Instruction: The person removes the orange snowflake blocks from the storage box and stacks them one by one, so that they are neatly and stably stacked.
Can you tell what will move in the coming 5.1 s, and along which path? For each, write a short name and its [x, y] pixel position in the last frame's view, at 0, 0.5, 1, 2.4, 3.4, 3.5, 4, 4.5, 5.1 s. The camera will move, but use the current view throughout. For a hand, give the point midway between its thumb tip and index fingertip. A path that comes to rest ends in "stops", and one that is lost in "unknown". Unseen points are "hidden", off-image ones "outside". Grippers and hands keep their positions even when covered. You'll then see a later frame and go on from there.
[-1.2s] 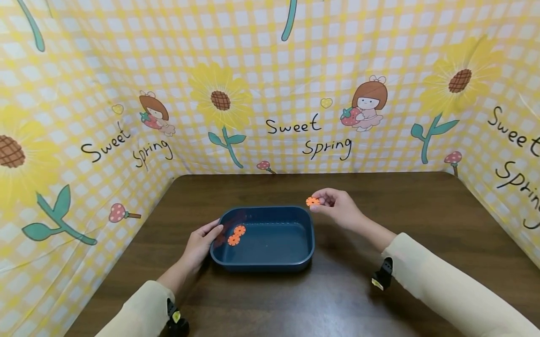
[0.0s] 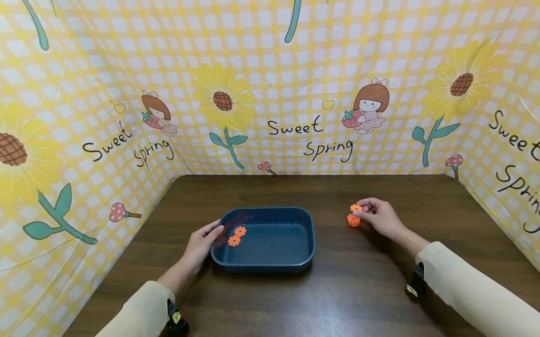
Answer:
right hand: [345, 209] [344, 213] [343, 216] [343, 217] [335, 202] [329, 201] [296, 202] [258, 211] [227, 228]

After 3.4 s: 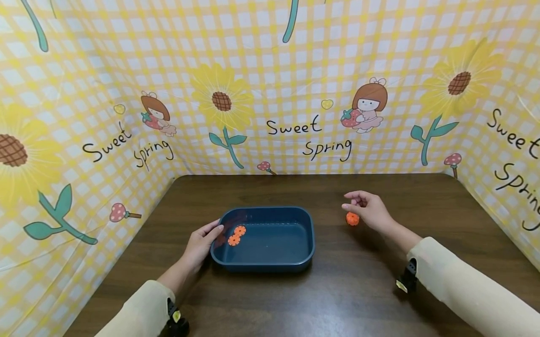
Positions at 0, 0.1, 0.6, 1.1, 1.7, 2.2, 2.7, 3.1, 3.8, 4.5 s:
orange snowflake block: [234, 240] [234, 240] [234, 240] [234, 240] [234, 240] [234, 240] [235, 242] [239, 247] stops
right hand: [333, 201] [328, 200] [295, 201] [257, 211] [227, 228] [225, 235] [224, 242] [228, 247] stops

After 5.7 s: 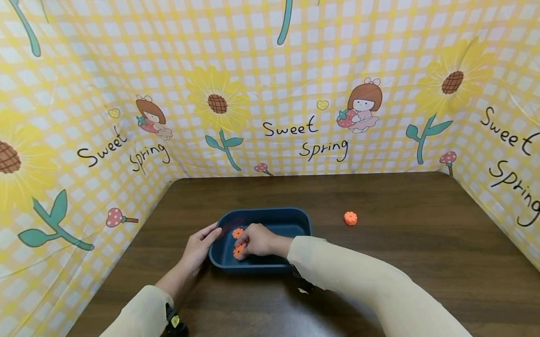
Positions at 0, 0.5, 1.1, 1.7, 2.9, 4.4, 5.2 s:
orange snowflake block: [239, 252] [238, 245] [249, 233] [278, 212] [349, 204] [350, 215] [349, 215]
right hand: [228, 250] [227, 244] [239, 233] [268, 212] [337, 205] [340, 214] [339, 215]

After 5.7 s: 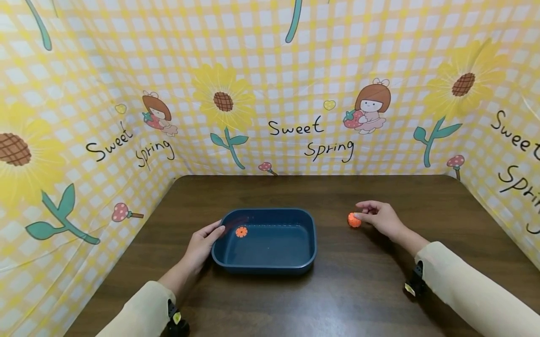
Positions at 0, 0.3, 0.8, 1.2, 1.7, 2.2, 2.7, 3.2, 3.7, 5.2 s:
right hand: [344, 210] [339, 199] [318, 197] [286, 202] [248, 213] [229, 224] [227, 228] [231, 231] [233, 236] [233, 241]

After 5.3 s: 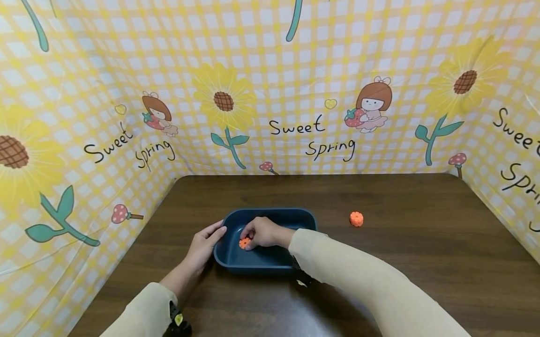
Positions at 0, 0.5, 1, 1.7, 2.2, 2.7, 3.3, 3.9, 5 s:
orange snowflake block: [245, 243] [246, 244] [245, 244] [247, 248] [249, 249] [250, 249] [248, 246] [247, 242] [270, 220]
right hand: [234, 242] [235, 243] [234, 243] [235, 247] [238, 250] [237, 250] [234, 247] [236, 242] [260, 219]

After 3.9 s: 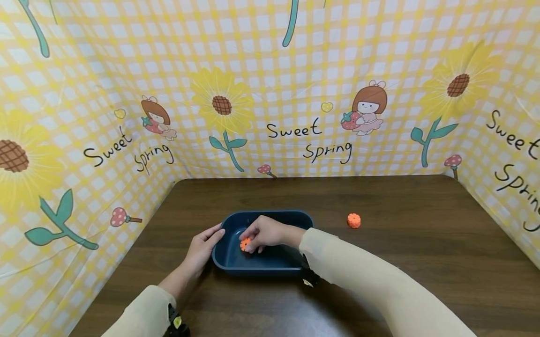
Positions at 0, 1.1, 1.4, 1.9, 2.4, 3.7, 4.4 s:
orange snowflake block: [246, 244] [267, 221] [281, 212] [314, 203] [343, 203] [354, 216] [353, 218]
right hand: [234, 244] [258, 221] [272, 212] [303, 203] [331, 203] [344, 215] [343, 217]

